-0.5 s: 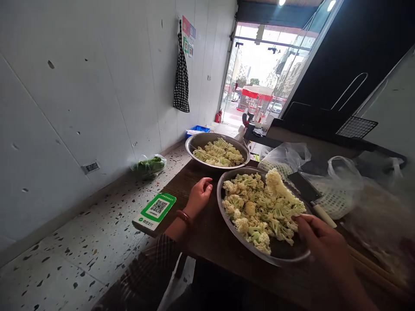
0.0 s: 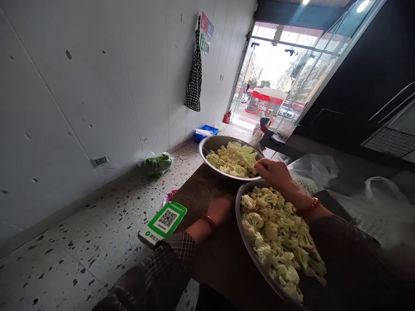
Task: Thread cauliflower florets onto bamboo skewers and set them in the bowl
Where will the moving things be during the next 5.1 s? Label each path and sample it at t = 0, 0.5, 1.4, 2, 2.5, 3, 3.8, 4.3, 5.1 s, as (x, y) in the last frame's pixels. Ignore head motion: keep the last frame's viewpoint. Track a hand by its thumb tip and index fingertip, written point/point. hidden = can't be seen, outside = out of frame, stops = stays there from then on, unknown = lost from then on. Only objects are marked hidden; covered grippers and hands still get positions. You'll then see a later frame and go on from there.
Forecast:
bamboo skewer of cauliflower florets: (243, 156) (219, 157) (218, 158) (218, 158) hidden hidden hidden hidden hidden
bamboo skewer of green-stemmed cauliflower: hidden hidden hidden hidden (219, 154) (228, 140) (323, 216) (354, 220) (332, 212)
right hand: (256, 165)/(256, 171) (226, 159)/(226, 161) (222, 164)/(222, 171) (262, 172)/(255, 169) (225, 162)/(225, 165) (243, 150)/(239, 156) (374, 303)/(349, 292) (409, 291)/(387, 268) outside/(406, 274)

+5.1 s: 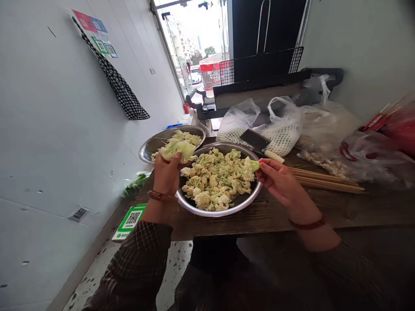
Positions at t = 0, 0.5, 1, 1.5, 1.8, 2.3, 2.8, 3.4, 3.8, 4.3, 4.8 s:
bamboo skewer of green-stemmed cauliflower: (210, 154) (211, 154) (227, 146) (233, 144) (232, 138) (236, 163) (229, 173) stops
green-stemmed cauliflower floret: (252, 166) (222, 168) (223, 173) (215, 166) (202, 159) (208, 156) stops
right hand: (260, 165)/(258, 166) (223, 173)/(224, 175) (228, 164)/(227, 168) (237, 160)/(230, 163) (238, 156)/(238, 154) (247, 177)/(251, 171) (242, 183)/(242, 178) stops

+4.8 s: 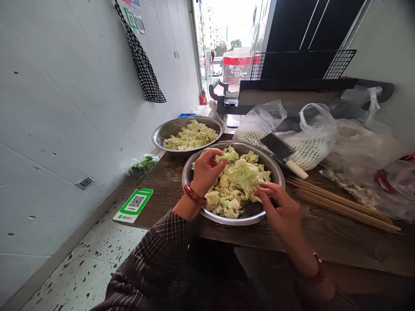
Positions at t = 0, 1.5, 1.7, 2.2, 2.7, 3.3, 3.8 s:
bamboo skewer of green-stemmed cauliflower: (246, 176) (249, 176) (249, 177) (248, 179) (255, 166) (242, 160) (248, 159)
green-stemmed cauliflower floret: (228, 155) (230, 160) (231, 161) (234, 165) (246, 150) (233, 143) (242, 141)
left hand: (227, 160)/(225, 157) (233, 166)/(230, 164) (234, 167)/(230, 166) (236, 172)/(232, 173) (227, 155)/(231, 147) (245, 165)/(236, 152) (254, 166)/(246, 152)
right hand: (260, 192)/(259, 187) (263, 193)/(260, 191) (262, 193)/(260, 191) (263, 193)/(261, 196) (265, 186)/(269, 186) (245, 185)/(246, 181) (251, 185)/(245, 189)

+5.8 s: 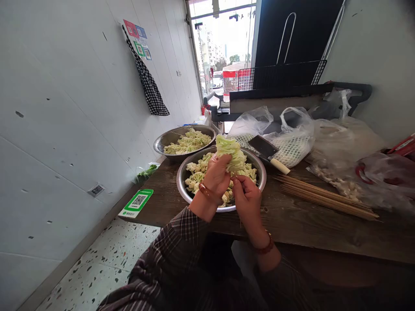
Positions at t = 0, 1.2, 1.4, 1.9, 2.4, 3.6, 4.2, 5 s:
left hand: (235, 158)/(232, 150) (230, 151)/(222, 144) (233, 151)/(225, 145) (233, 151)/(228, 143) (241, 166)/(230, 155) (238, 155)/(234, 148) (240, 159)/(235, 154) (241, 153)/(233, 146)

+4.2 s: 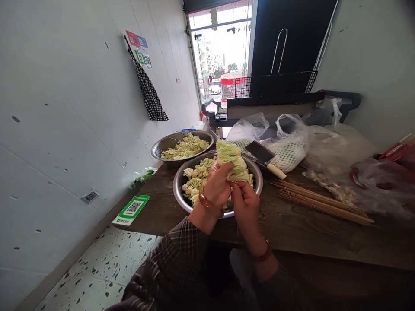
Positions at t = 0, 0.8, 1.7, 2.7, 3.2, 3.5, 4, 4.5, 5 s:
left hand: (237, 165)/(232, 160) (237, 159)/(229, 152) (233, 151)/(225, 147) (228, 143)/(221, 144) (229, 146)/(224, 144) (231, 148)/(226, 146) (228, 153)/(227, 150) (225, 153)/(224, 148) (215, 146)/(221, 148)

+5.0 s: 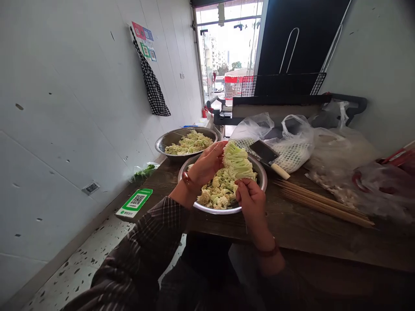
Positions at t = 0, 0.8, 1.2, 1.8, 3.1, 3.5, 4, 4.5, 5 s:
bamboo skewer of green-stemmed cauliflower: (238, 163) (249, 161) (247, 161) (245, 162) (228, 170) stops
green-stemmed cauliflower floret: (232, 149) (245, 147) (243, 148) (241, 149) (222, 159) stops
small pale cauliflower floret: hidden hidden hidden (224, 159) (219, 148) stops
left hand: (225, 142)/(229, 145) (220, 161)/(221, 161) (227, 180)/(231, 181) (226, 158)/(224, 161) (215, 150)/(216, 150) stops
right hand: (239, 182)/(235, 185) (246, 182)/(244, 186) (244, 182)/(242, 185) (242, 182)/(239, 184) (231, 186)/(229, 191) stops

